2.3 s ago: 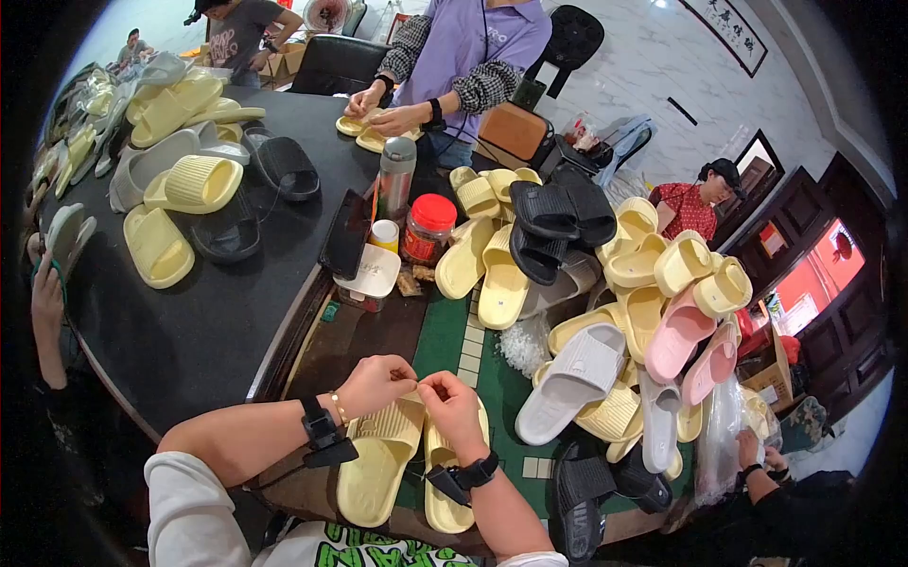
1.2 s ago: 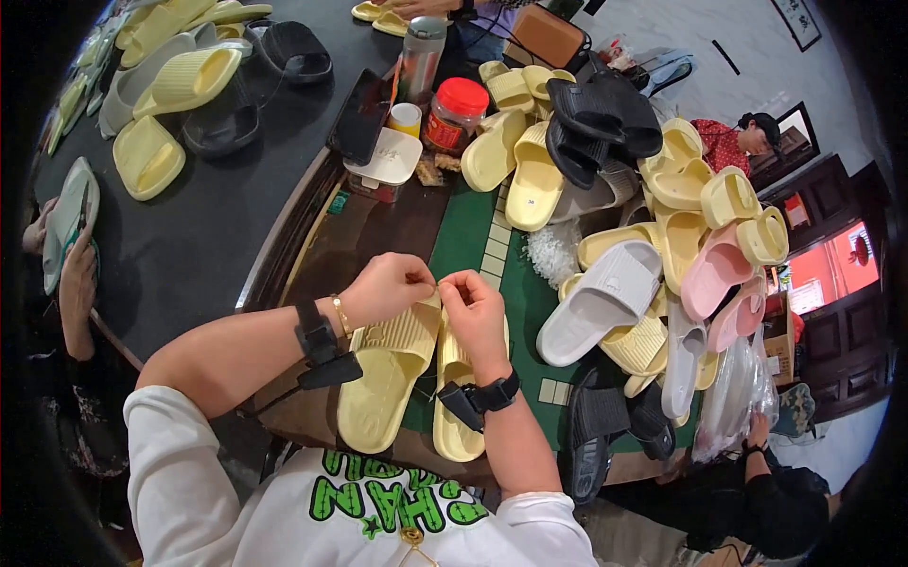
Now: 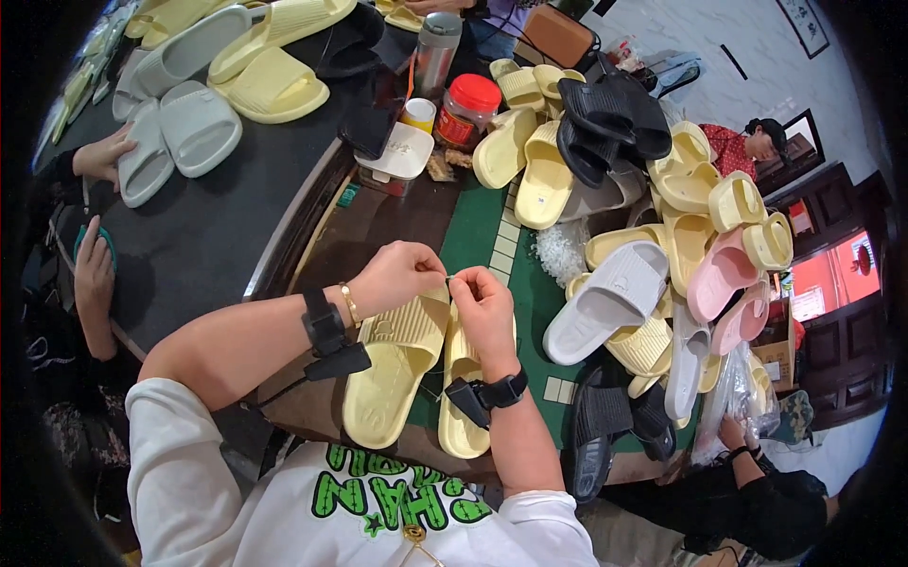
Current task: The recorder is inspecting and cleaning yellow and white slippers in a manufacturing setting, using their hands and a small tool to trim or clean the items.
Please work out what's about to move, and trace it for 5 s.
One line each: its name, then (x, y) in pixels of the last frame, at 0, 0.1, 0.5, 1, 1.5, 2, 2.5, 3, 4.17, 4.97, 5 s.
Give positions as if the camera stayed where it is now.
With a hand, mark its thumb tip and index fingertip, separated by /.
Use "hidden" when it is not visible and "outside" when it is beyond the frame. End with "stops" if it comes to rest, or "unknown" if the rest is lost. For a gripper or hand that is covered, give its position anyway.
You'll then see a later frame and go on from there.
yellow slipper: (393, 369) (393, 369) (393, 369) (393, 369) (393, 369) (393, 369) (393, 369) (393, 369) (392, 346) (698, 312) (719, 323)
yellow slipper: (465, 386) (465, 386) (465, 386) (465, 386) (465, 386) (465, 386) (465, 386) (465, 386) (465, 351) (699, 357) (717, 372)
white slipper: (145, 153) (145, 153) (145, 153) (145, 153) (145, 153) (145, 153) (145, 153) (145, 153) (177, 167) (186, 207) (186, 209)
white slipper: (199, 128) (199, 128) (199, 128) (199, 128) (199, 128) (199, 128) (199, 128) (199, 128) (237, 101) (232, 137) (232, 138)
thin clear plastic tie: (448, 278) (450, 281) (464, 292) hidden hidden hidden hidden hidden hidden hidden hidden
left hand: (438, 278)/(436, 277) (443, 283)/(439, 281) (452, 290)/(449, 285) (375, 177)/(367, 128) (277, 118)/(245, 77) (220, 119)/(203, 90) unknown
right hand: (453, 281)/(453, 285) (456, 279)/(455, 283) (474, 281)/(473, 286) (664, 301)/(661, 304) (470, 399)/(486, 374) (462, 395)/(475, 368) (501, 405)/(504, 381) (594, 414)/(602, 387) (414, 352)/(445, 360) (706, 367)/(712, 352) (727, 368)/(735, 353)

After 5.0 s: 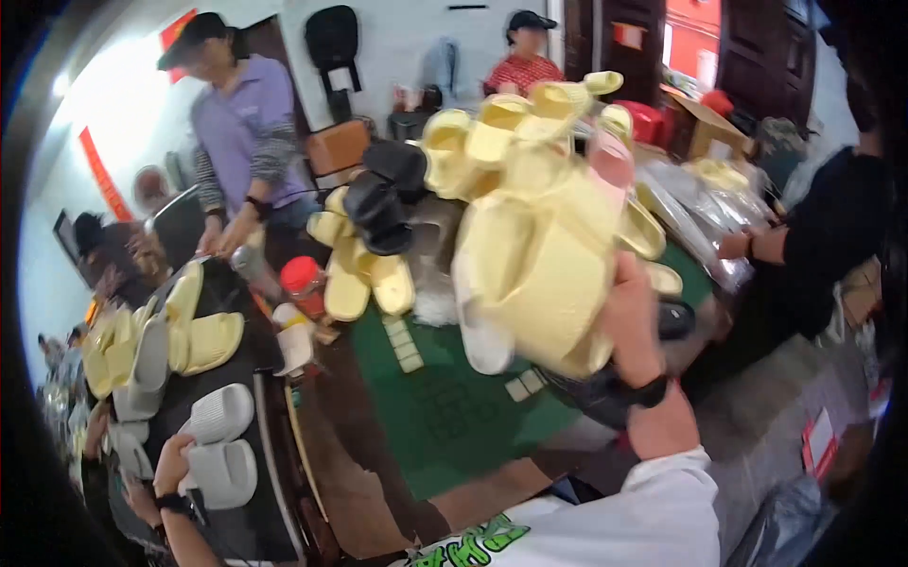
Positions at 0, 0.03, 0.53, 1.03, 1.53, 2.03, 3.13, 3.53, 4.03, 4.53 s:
yellow slipper: (508, 262) (547, 241) (657, 284) (662, 301) stops
yellow slipper: (567, 276) (606, 261) (676, 253) (673, 255) (685, 278) stops
white slipper: (226, 462) (227, 462) (237, 472) (322, 457) (371, 469) (379, 468) (383, 449) stops
white slipper: (217, 411) (218, 412) (223, 422) (276, 395) (454, 452) (442, 438) (433, 415) stops
thin clear plastic tie: hidden hidden hidden hidden hidden hidden hidden (413, 426) (408, 430) (421, 480)
left hand: (193, 452)/(191, 437) (193, 451)/(191, 438) (211, 457)/(217, 446) (279, 439)/(272, 438) (372, 457)/(352, 443) (376, 461)/(356, 431) (458, 451)/(465, 455) (391, 425)/(404, 425) (354, 426)/(368, 430) (395, 471)/(396, 487)
right hand: (579, 276)/(575, 260) (608, 250)/(604, 231) (671, 269)/(673, 268) (664, 259)/(661, 243) (476, 442)/(476, 407) (458, 423)/(461, 393) (410, 433)/(400, 407) (440, 439)/(434, 424) (449, 433)/(453, 431) (451, 500)/(470, 494)

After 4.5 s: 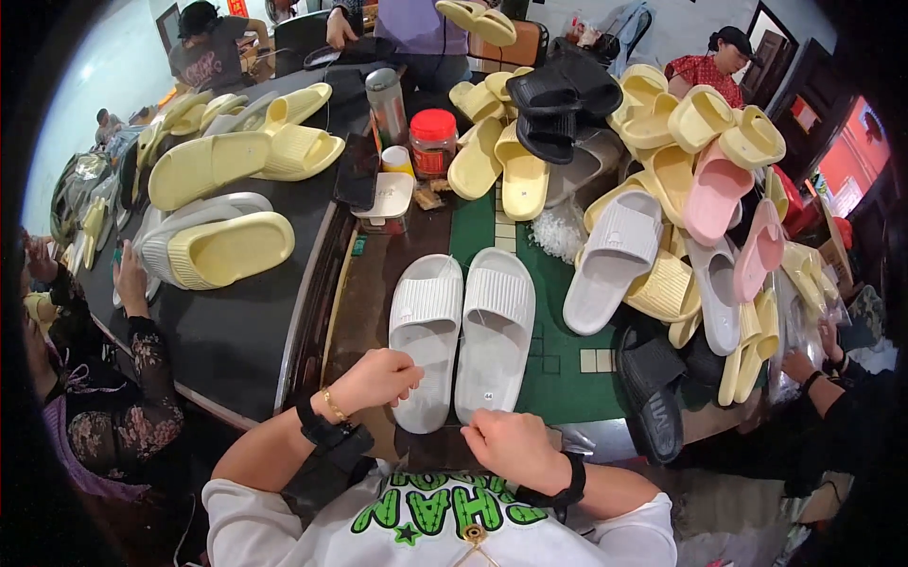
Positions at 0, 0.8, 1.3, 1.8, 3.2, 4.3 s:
thin clear plastic tie: (444, 394) (437, 362) (441, 302) (446, 297) (487, 278) (466, 275)
left hand: (421, 371)/(411, 388) (419, 351)/(409, 359) (418, 274)/(404, 273) (428, 276)/(411, 266) (492, 268)/(488, 267) (451, 282)/(452, 279)
right hand: (464, 431)/(484, 433) (449, 373)/(466, 378) (457, 344)/(471, 352) (457, 342)/(469, 350) (455, 340)/(470, 326) (474, 281)/(476, 278)

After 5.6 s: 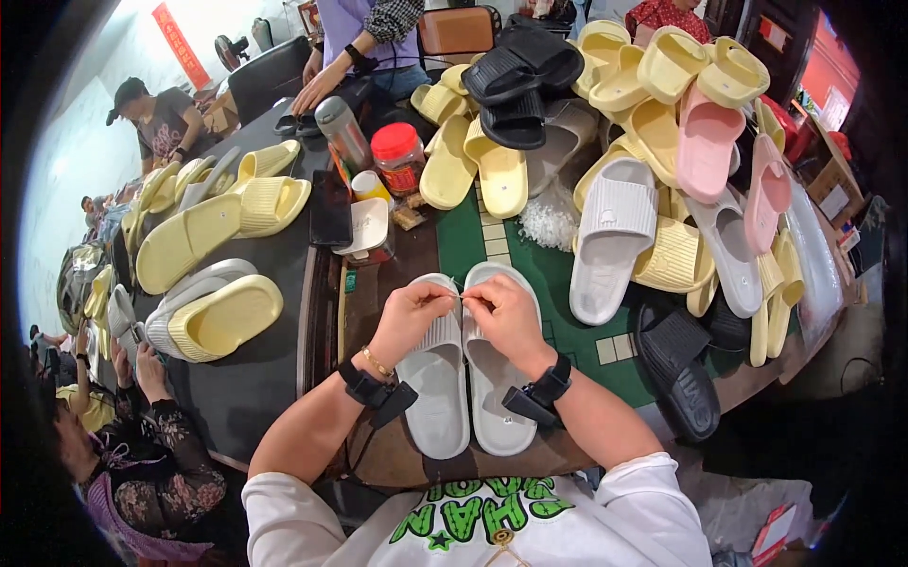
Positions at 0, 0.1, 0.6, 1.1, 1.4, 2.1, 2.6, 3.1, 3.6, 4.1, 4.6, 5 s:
left hand: (446, 303)/(451, 300) (447, 304)/(451, 301) (451, 302)/(452, 299) (462, 304)/(459, 298) (463, 305)/(460, 298) (465, 305)/(460, 299) (461, 305)/(459, 300) (461, 305)/(458, 300) (461, 303)/(457, 297) (464, 311)/(461, 304) stops

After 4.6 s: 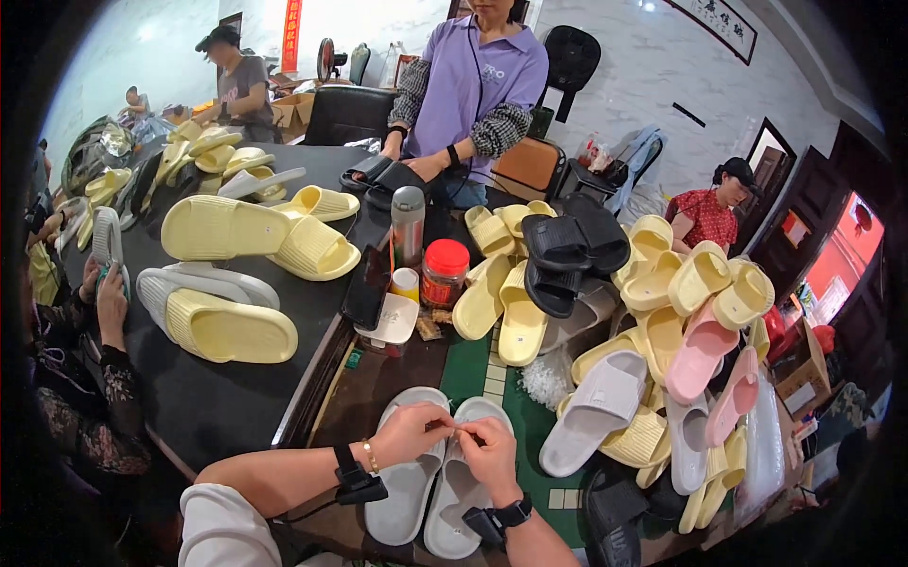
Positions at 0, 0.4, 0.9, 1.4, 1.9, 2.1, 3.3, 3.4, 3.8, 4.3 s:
left hand: (449, 433)/(448, 424) (448, 433)/(448, 425) (449, 433)/(449, 425) (448, 431)/(449, 424) (449, 430)/(449, 422) (449, 429)/(449, 422) (450, 431)/(448, 425) (449, 432)/(448, 426) (437, 394)/(434, 376) (226, 323)/(199, 271)
right hand: (460, 433)/(460, 428) (461, 434)/(461, 429) (460, 434)/(461, 429) (460, 433)/(461, 428) (462, 431)/(462, 425) (462, 432)/(462, 425) (462, 433)/(462, 427) (460, 433)/(461, 428) (469, 425)/(470, 421) (600, 439)/(596, 441)

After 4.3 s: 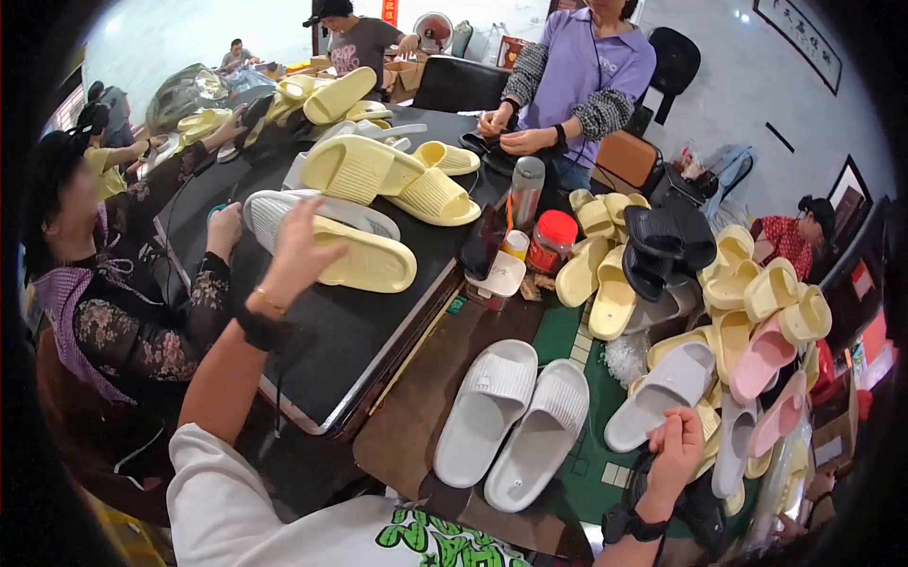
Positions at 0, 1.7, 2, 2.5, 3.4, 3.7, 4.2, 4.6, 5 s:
white slipper: (485, 411) (756, 445) (741, 476) (728, 507) stops
white slipper: (539, 435) (787, 471) (756, 494) (728, 533) (740, 517) stops
yellow slipper: (360, 167) (468, 381) (540, 422) (499, 404) (454, 387) (459, 394) (514, 405) stops
yellow slipper: (355, 258) (540, 407) (585, 402) (542, 383) (497, 386) (511, 410) (532, 426) stops
left hand: (346, 250)/(328, 199) (440, 299)/(469, 256) (478, 362)/(552, 334) (496, 357)/(537, 344) (435, 367)/(466, 333) (446, 367)/(474, 342) (518, 392)/(534, 365) (562, 552)/(583, 510) outside/(547, 544)
right hand: (669, 416)/(665, 416) (802, 482)/(810, 480) (766, 519)/(769, 520) (749, 524)/(755, 524) (502, 398)/(534, 369) (537, 404)/(548, 378) (554, 424)/(568, 400) stops

